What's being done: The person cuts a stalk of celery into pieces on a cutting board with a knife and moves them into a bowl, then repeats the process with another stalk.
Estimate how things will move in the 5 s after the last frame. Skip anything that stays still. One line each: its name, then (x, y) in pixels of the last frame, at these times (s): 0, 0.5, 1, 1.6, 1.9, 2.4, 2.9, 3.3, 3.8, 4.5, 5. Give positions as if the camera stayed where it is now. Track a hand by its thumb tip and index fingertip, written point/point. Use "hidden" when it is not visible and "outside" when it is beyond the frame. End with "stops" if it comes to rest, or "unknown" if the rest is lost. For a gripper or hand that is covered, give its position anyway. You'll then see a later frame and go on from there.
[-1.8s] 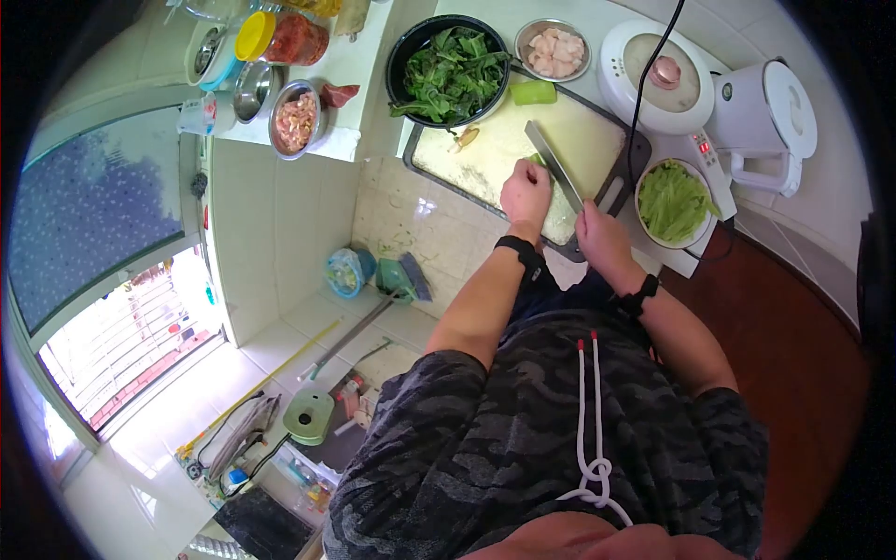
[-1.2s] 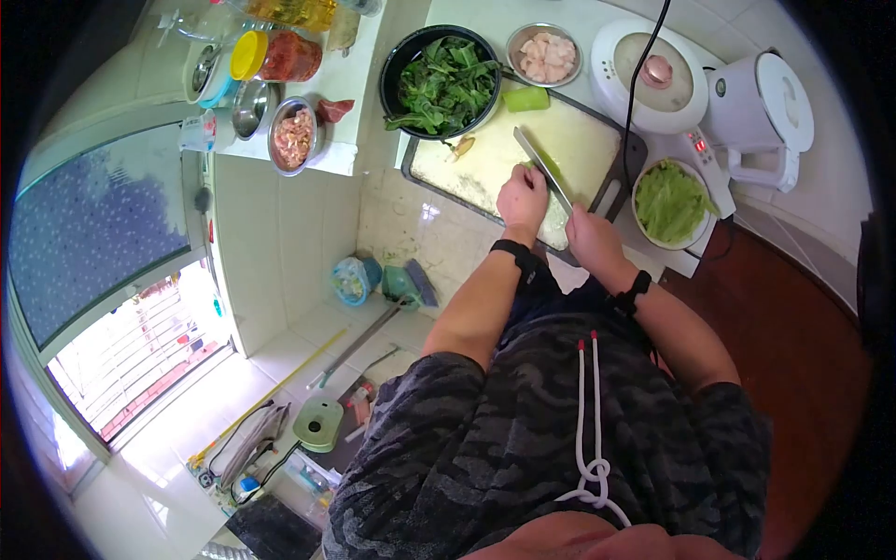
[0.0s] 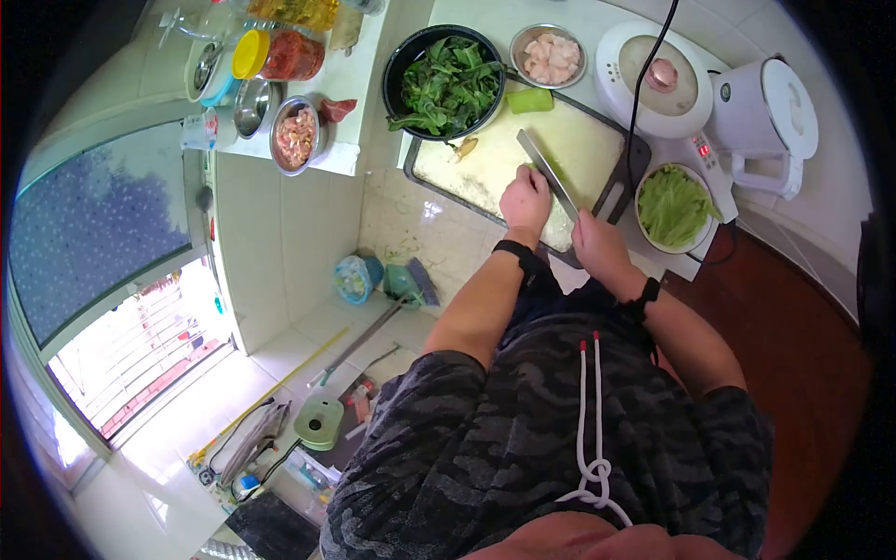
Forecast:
steel kitchen cleaver: (550, 175) (542, 168) (539, 182) (532, 180) (531, 191) (536, 191) (533, 189) (528, 182) (524, 178) (530, 190) (539, 173)
left hand: (537, 171)/(532, 181) (522, 181)/(521, 190) (529, 179)/(516, 173) (523, 178)/(514, 174) (524, 181)/(517, 178) (523, 180)/(516, 176) (525, 182)/(517, 178) (524, 181)/(517, 181) (523, 180)/(517, 181) (520, 179)/(517, 181) (524, 177)/(523, 188)
right hand: (576, 224)/(583, 225) (570, 216)/(577, 216) (572, 232)/(578, 230) (563, 229)/(570, 225) (561, 243)/(569, 237) (573, 241)/(576, 236) (569, 240)/(573, 237) (567, 231)/(570, 227) (562, 226)/(568, 222) (565, 236)/(571, 235) (565, 219)/(572, 218)

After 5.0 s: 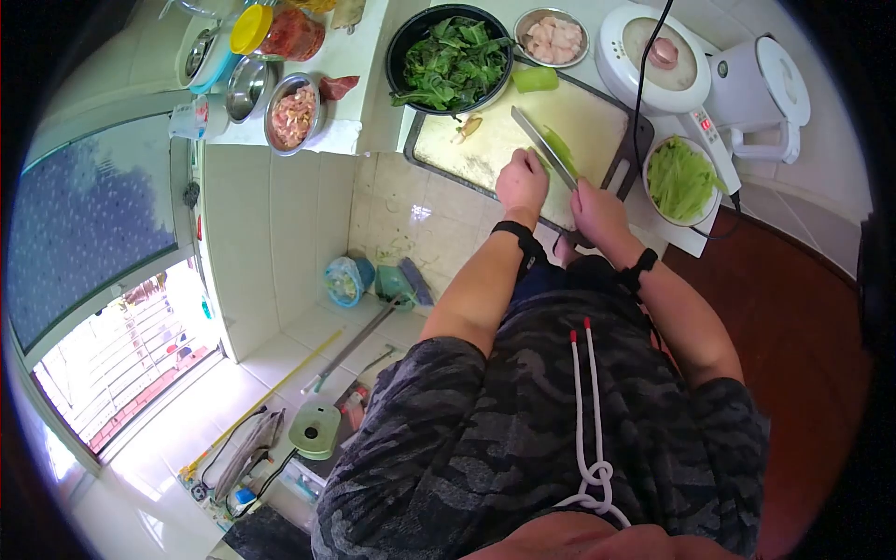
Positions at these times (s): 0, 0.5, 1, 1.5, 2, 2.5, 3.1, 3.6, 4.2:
steel kitchen cleaver: (547, 148) (546, 148) (549, 154) (551, 153) (549, 159) (598, 137) (606, 160) stops
green celery stalk piece: (557, 148) (557, 147) (557, 146) (560, 146) (557, 152) (568, 162) (568, 165) (567, 160) (563, 154)
left hand: (531, 154)/(530, 166) (536, 154)/(530, 162) (535, 156)/(529, 163) (534, 153)/(530, 162) (536, 156)/(530, 162) (555, 148)/(563, 143) (555, 161)/(557, 156) (556, 160)/(557, 156) (555, 148)/(554, 138)
right hand: (577, 194)/(582, 194) (577, 196)/(584, 195) (580, 197)/(587, 196) (581, 200)/(589, 200) (576, 204)/(582, 205) (611, 184)/(615, 184) (618, 206)/(622, 208) stops

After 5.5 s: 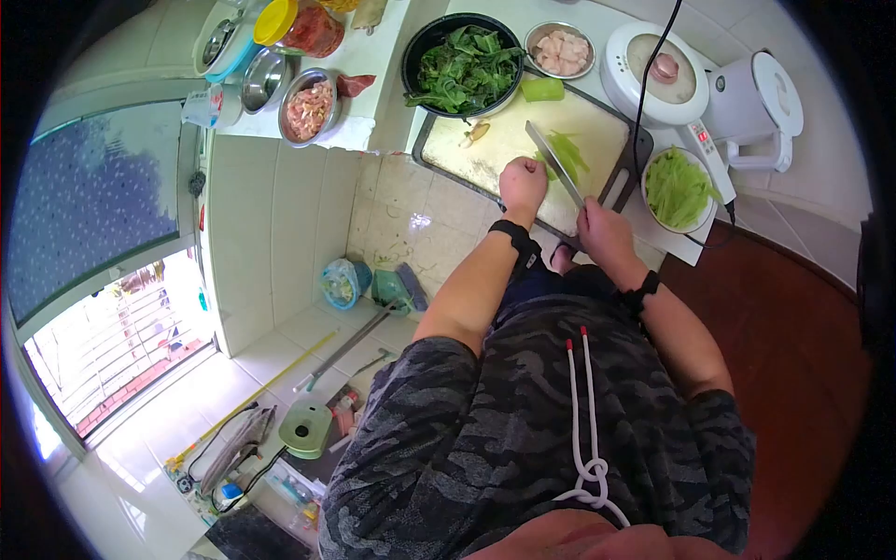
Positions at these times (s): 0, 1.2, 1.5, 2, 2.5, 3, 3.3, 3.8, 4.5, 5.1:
steel kitchen cleaver: (557, 165) (586, 152) (600, 163) (564, 169) (569, 163) (555, 164) (547, 149) (563, 159) (600, 164) (562, 164)
left hand: (541, 165)/(537, 172) (568, 167)/(555, 173) (578, 174)/(565, 177) (528, 176)/(525, 182) (551, 165)/(548, 177) (544, 165)/(540, 171) (542, 166)/(539, 172) (536, 170)/(532, 167) (534, 172)/(521, 157) (561, 164)/(555, 140)
right hand: (582, 213)/(589, 214) (598, 201)/(603, 200) (611, 209)/(614, 211) (585, 215)/(592, 216) (592, 207)/(598, 208) (581, 210)/(586, 207) (574, 198)/(577, 191) (585, 205)/(590, 199) (611, 205)/(614, 205) (559, 209)/(558, 214)

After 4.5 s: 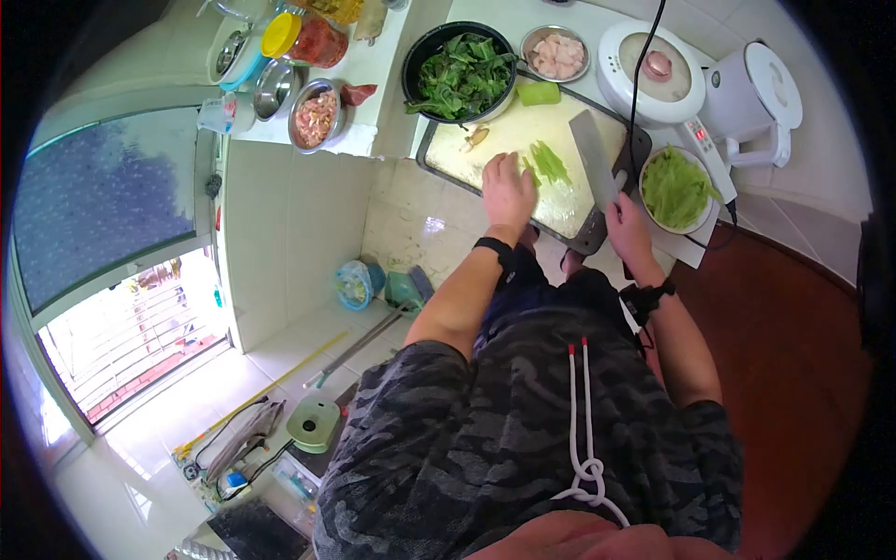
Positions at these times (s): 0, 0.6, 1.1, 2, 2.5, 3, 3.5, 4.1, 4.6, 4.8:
steel kitchen cleaver: (596, 165) (559, 167) (697, 217) (721, 238) (719, 237) (707, 229) (694, 241) (695, 241) (646, 203) (599, 166)
green celery stalk piece: (546, 164) (552, 158) (684, 182) hidden hidden hidden hidden hidden hidden hidden
green celery stalk piece: (538, 94) (538, 94) (538, 94) (538, 94) (538, 94) (538, 94) (538, 94) (518, 90) (552, 148) (549, 154)
left hand: (531, 175)/(518, 160) (556, 166)/(550, 143) (686, 200)/(701, 187) (684, 202)/(705, 196) (705, 219)/(722, 209) (680, 175)/(688, 168) (694, 212)/(695, 199) (557, 113)/(560, 93) (551, 143)/(534, 136) (546, 152)/(530, 140)
right hand: (607, 206)/(611, 206) (556, 210)/(556, 216) (668, 250)/(663, 251) (702, 278)/(699, 276) (702, 281)/(700, 281) (702, 287)/(711, 284) (711, 275)/(716, 274) (704, 298)/(713, 296) (659, 257)/(660, 250) (622, 213)/(624, 206)

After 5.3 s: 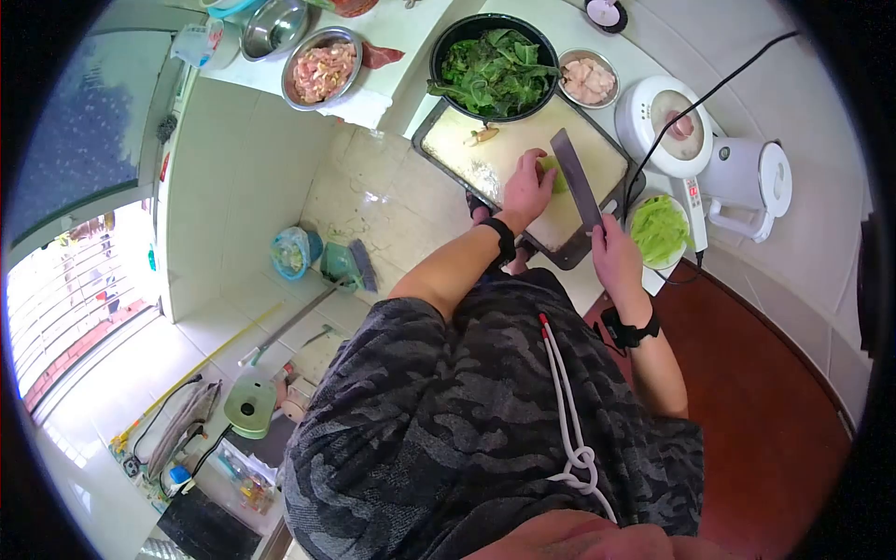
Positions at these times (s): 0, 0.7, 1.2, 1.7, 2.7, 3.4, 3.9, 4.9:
steel kitchen cleaver: (578, 182) (569, 176) (550, 153) (603, 178) (574, 169) stops
green celery stalk piece: (553, 174) (549, 175) (571, 170) (576, 171) (557, 169) stops
green celery stalk half: hidden hidden (540, 173) (522, 154) stops
left hand: (552, 173)/(540, 156) (549, 173)/(542, 156) (549, 179)/(537, 159) (573, 177)/(561, 165) (560, 164)/(543, 172) stops
right hand: (598, 229)/(601, 225) (585, 219)/(592, 218) (562, 200)/(572, 201) (606, 221)/(610, 221) (586, 222)/(589, 218) (583, 224)/(585, 220) (581, 216)/(585, 215) (582, 216)/(585, 217)

